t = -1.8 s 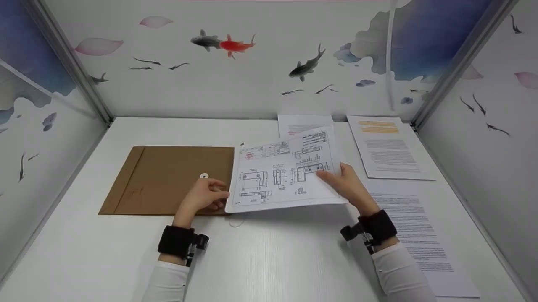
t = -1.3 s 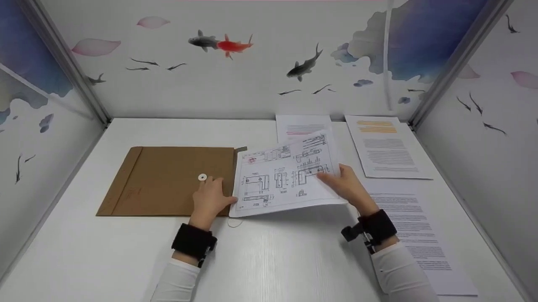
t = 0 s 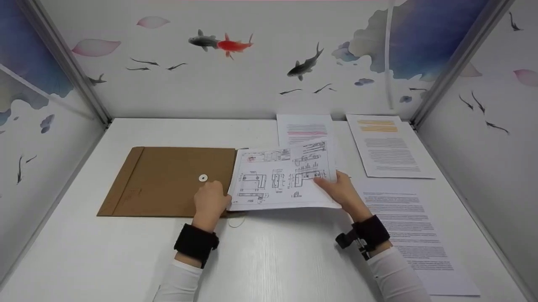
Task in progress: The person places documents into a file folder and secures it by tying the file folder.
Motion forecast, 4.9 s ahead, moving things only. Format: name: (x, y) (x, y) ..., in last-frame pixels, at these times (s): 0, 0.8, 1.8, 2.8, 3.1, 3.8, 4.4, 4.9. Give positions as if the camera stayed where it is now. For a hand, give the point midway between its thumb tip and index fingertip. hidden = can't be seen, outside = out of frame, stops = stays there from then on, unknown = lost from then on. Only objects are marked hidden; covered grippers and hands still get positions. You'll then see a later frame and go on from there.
technical drawing sheets: (283, 177) (275, 177) (255, 178) (250, 177) stops
right hand: (319, 177) (311, 176) (284, 175) (264, 178) (260, 177) (256, 177) (259, 179) (265, 183)

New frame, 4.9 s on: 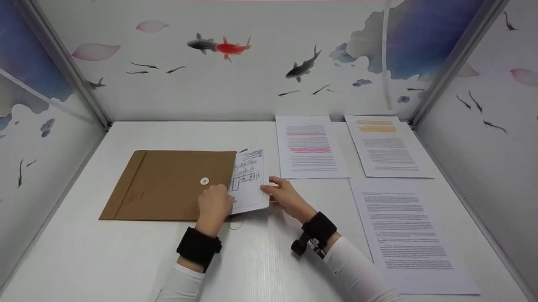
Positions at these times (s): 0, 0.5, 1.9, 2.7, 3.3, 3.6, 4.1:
technical drawing sheets: (247, 180) (248, 181) (242, 180) (240, 179) (238, 178) stops
right hand: (264, 185) (269, 190) (254, 190) (247, 192) (240, 196) (238, 195) (236, 193)

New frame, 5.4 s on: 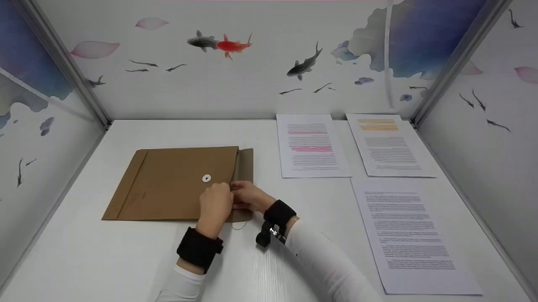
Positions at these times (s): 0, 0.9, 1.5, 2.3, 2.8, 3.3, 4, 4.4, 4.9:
left hand: (232, 196) (231, 195) (231, 195) (235, 199) (240, 202) (253, 207) (279, 217) (285, 219) (290, 221)
right hand: (231, 190) (229, 192) (233, 191) (247, 198) (270, 198) (309, 196) (379, 198) (402, 209) (408, 222)

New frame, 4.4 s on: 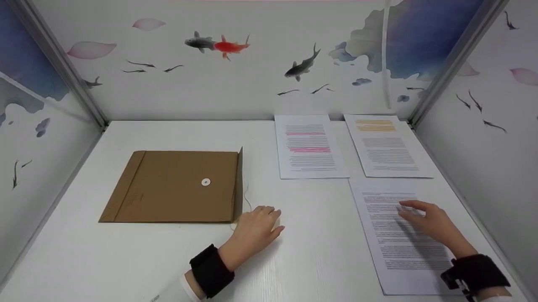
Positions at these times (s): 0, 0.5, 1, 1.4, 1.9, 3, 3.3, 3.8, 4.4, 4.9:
plain text document stack: (407, 232) (407, 232) (406, 232) (401, 234) (385, 235) (348, 234) (339, 233) (328, 236) stops
left hand: (283, 220) (288, 222) (289, 224) (289, 225) (288, 224) (290, 222) (291, 223) (294, 226) stops
right hand: (400, 209) (405, 222) (403, 228) (399, 230) (386, 232) (352, 231) (344, 230) (334, 233) (342, 223) (361, 210)

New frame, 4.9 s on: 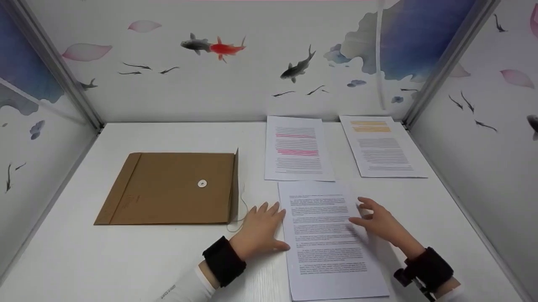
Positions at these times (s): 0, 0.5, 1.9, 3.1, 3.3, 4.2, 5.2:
plain text document stack: (324, 235) (325, 235) (326, 228) (325, 204) (324, 203) (312, 195) (294, 187)
left hand: (290, 229) (290, 229) (289, 228) (286, 225) (286, 221) (273, 200) (251, 183)
right hand: (356, 210) (360, 208) (356, 205) (363, 191) (363, 190) (351, 189) (333, 187)

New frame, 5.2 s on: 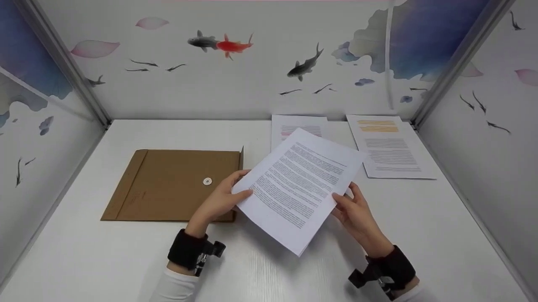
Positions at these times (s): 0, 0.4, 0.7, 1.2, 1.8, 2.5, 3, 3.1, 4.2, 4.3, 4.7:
plain text document stack: (299, 187) (294, 190) (287, 189) (282, 197) (278, 204) (279, 203) (286, 190) (287, 189) (295, 176) stops
left hand: (257, 182) (251, 181) (248, 181) (242, 184) (238, 188) (239, 187) (237, 176) (238, 175) (263, 183) (262, 182) (258, 180)
right hand: (339, 187) (336, 186) (333, 186) (338, 186) (332, 190) (332, 188) (341, 181) stops

